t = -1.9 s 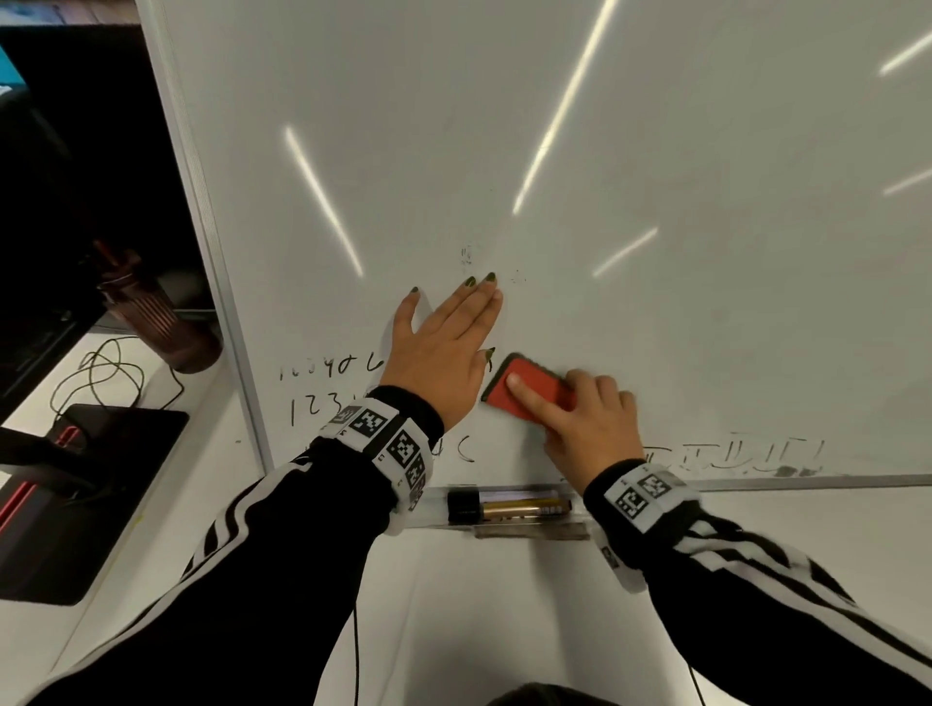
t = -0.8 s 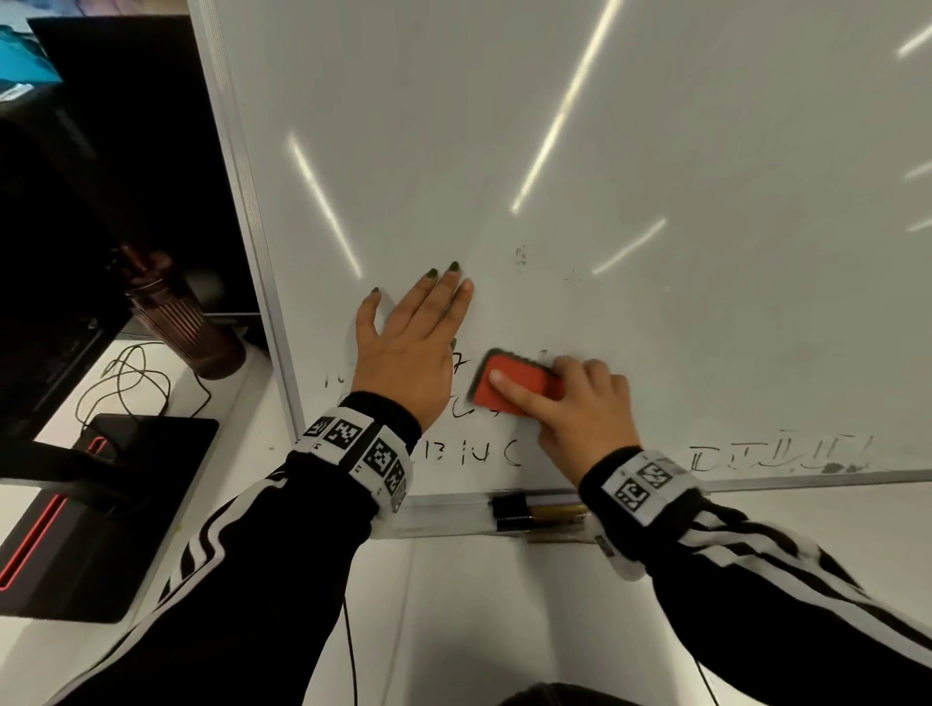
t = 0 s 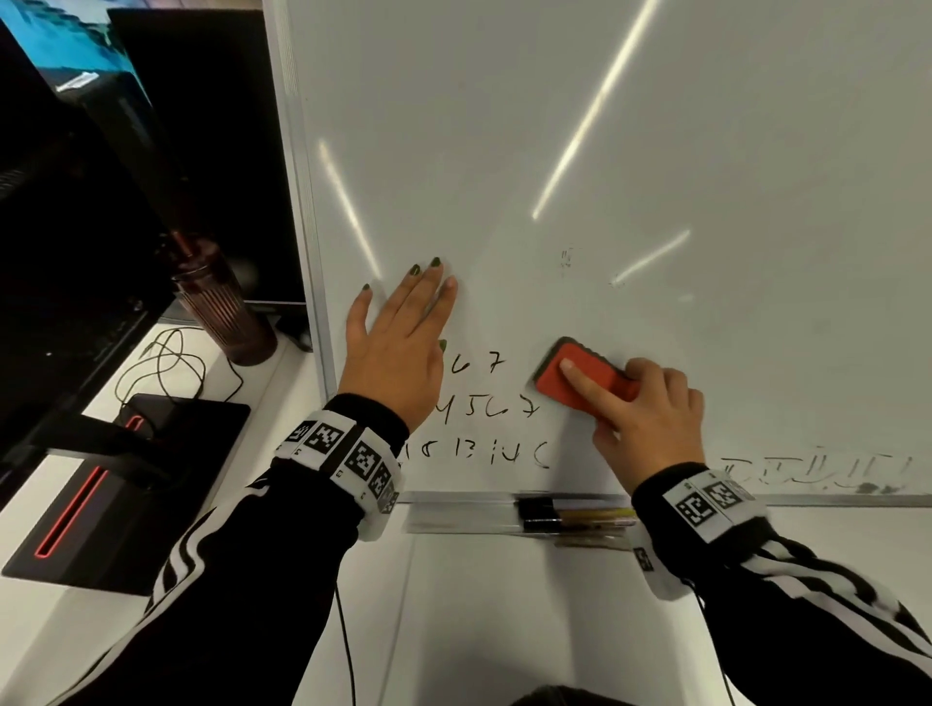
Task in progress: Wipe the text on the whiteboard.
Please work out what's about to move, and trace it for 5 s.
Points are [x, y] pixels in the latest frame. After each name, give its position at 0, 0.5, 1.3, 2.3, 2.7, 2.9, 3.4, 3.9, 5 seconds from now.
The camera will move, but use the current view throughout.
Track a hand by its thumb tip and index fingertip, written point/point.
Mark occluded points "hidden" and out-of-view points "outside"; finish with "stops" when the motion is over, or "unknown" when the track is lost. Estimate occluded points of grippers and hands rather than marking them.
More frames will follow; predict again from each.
red whiteboard eraser: [582, 378] [563, 369] [554, 358] [535, 340] [516, 367] [515, 340] [488, 396] [463, 401] [460, 337]
left hand: [433, 344]/[447, 282] [444, 489]/[470, 435] [464, 486]/[512, 465] [480, 497]/[509, 474] [480, 498]/[507, 474] [482, 498]/[508, 474] [457, 494]/[482, 470] [452, 494]/[474, 470] [430, 496]/[451, 472]
right hand: [604, 422]/[574, 358] [586, 408]/[554, 349] [578, 398]/[544, 340] [568, 369]/[519, 326] [552, 389]/[500, 352] [535, 375]/[502, 326] [524, 425]/[472, 387] [494, 415]/[446, 389] [491, 369]/[445, 327]

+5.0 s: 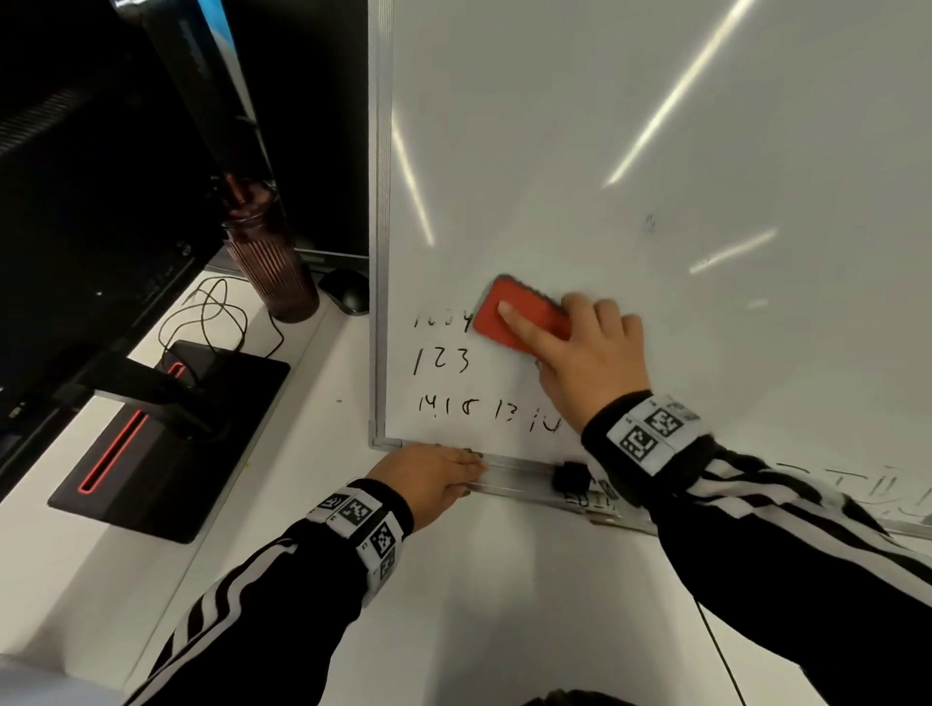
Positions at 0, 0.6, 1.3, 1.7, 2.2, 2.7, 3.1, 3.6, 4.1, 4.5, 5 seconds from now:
red whiteboard eraser: [523, 317] [486, 320] [456, 331] [443, 359] [441, 371] [470, 401] [483, 410] [547, 419] [605, 425] [566, 429] [549, 438]
left hand: [469, 479]/[491, 456] [469, 478]/[489, 458] [452, 472]/[475, 452] [453, 475]/[475, 457] [450, 477]/[475, 460] [447, 480]/[471, 466] [451, 476]/[475, 459] [451, 479]/[469, 462] [461, 465]/[479, 455] [501, 415]/[524, 401] [493, 408]/[537, 351]
right hand: [550, 355]/[509, 305] [521, 355]/[473, 310] [497, 362]/[443, 321] [481, 389]/[432, 351] [467, 399]/[426, 365] [484, 432]/[455, 398] [505, 442]/[467, 407] [582, 448]/[531, 415] [647, 459]/[585, 422] [601, 460]/[552, 428] [578, 471]/[540, 440]

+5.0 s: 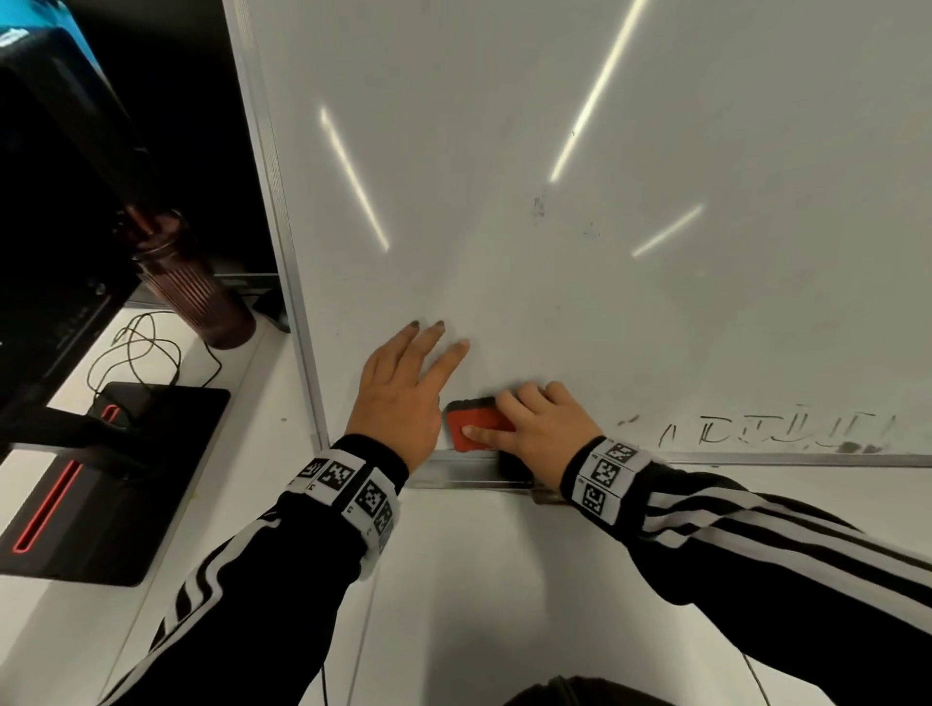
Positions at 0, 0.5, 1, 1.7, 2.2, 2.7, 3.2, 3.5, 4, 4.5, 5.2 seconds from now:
red whiteboard eraser: [488, 424] [588, 217] [552, 274] [658, 317] [685, 419] [651, 427] [649, 428] [649, 433] [650, 447] [697, 443] [690, 445]
left hand: [427, 402]/[459, 341] [425, 404]/[454, 333] [426, 409]/[453, 332] [444, 418]/[463, 337] [526, 420]/[579, 352] [545, 415]/[601, 350] [534, 421]/[594, 356] [537, 418]/[594, 354] [541, 420]/[594, 354] [564, 426]/[614, 359] [602, 428]/[660, 362]
right hand: [520, 452]/[479, 427] [584, 278]/[578, 198] [565, 324]/[544, 256] [668, 359]/[649, 300] [733, 440]/[668, 418] [685, 444]/[634, 424] [683, 440]/[630, 423] [680, 446]/[630, 426] [699, 487]/[637, 450] [744, 477]/[679, 444] [722, 459]/[670, 440]

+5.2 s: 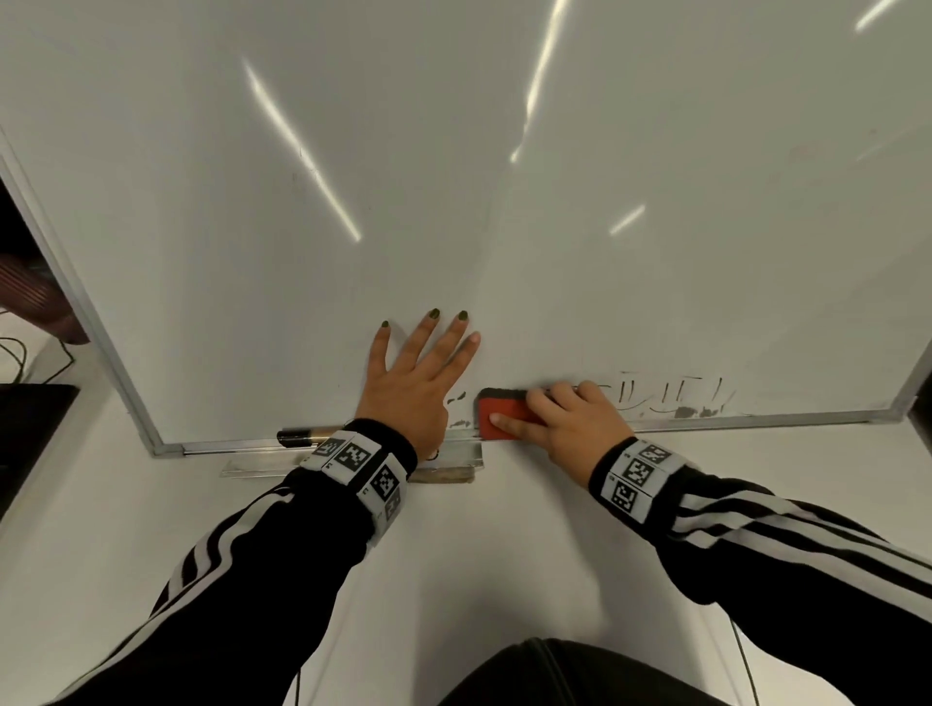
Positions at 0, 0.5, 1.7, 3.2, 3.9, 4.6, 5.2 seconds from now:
red whiteboard eraser: [518, 415] [585, 407] [634, 410] [743, 399] [801, 394] [617, 392] [543, 392]
left hand: [424, 403]/[471, 334] [473, 410]/[506, 334] [527, 390]/[568, 317] [524, 395]/[567, 320] [515, 399]/[560, 325] [508, 394]/[556, 325] [369, 379]/[375, 306]
right hand: [547, 428]/[501, 411] [626, 423]/[567, 408] [658, 424]/[618, 407] [767, 422]/[728, 393] [816, 435]/[789, 384] [638, 414]/[624, 384] [567, 418]/[543, 390]

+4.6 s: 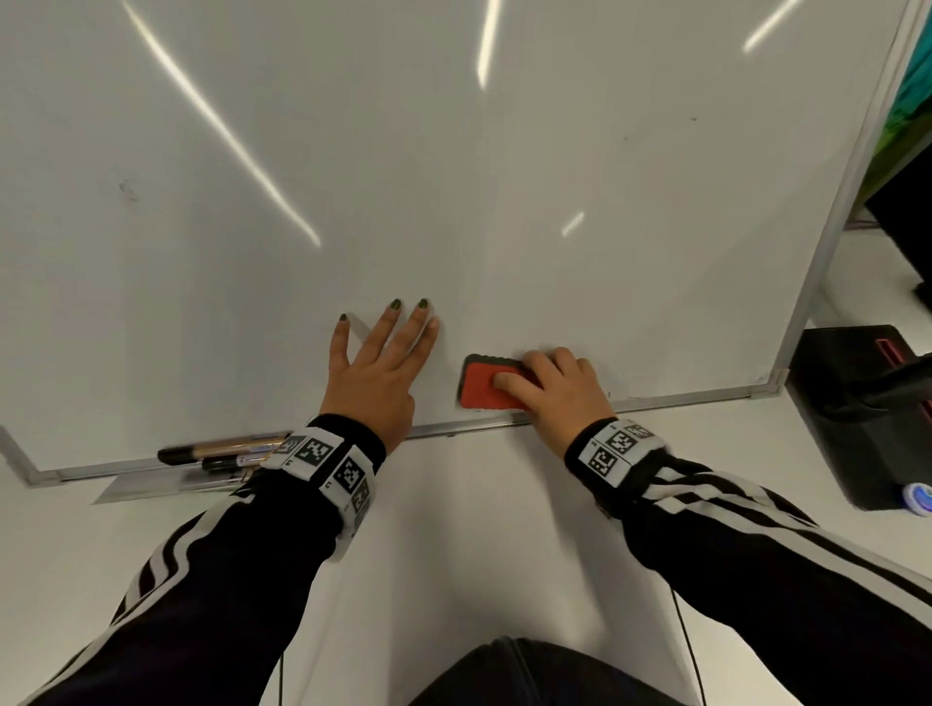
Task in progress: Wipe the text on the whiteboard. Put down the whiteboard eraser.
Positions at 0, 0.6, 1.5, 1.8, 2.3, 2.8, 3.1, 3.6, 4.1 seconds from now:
red whiteboard eraser: [501, 384] [427, 389] [345, 399] [231, 407] [126, 494] [133, 478] [137, 460] [124, 465] [129, 481]
left hand: [389, 393]/[429, 320] [235, 386]/[234, 311] [143, 408]/[163, 336] [83, 414]/[99, 338] [87, 422]/[96, 345] [86, 407]/[101, 329] [87, 386]/[98, 311] [75, 380]/[98, 305] [79, 392]/[98, 315]
right hand: [526, 404]/[502, 376] [456, 412]/[422, 387] [380, 421]/[323, 403] [258, 451]/[209, 413] [154, 541]/[132, 504] [167, 521]/[143, 486] [181, 510]/[153, 474] [146, 488]/[136, 442] [140, 520]/[145, 457]

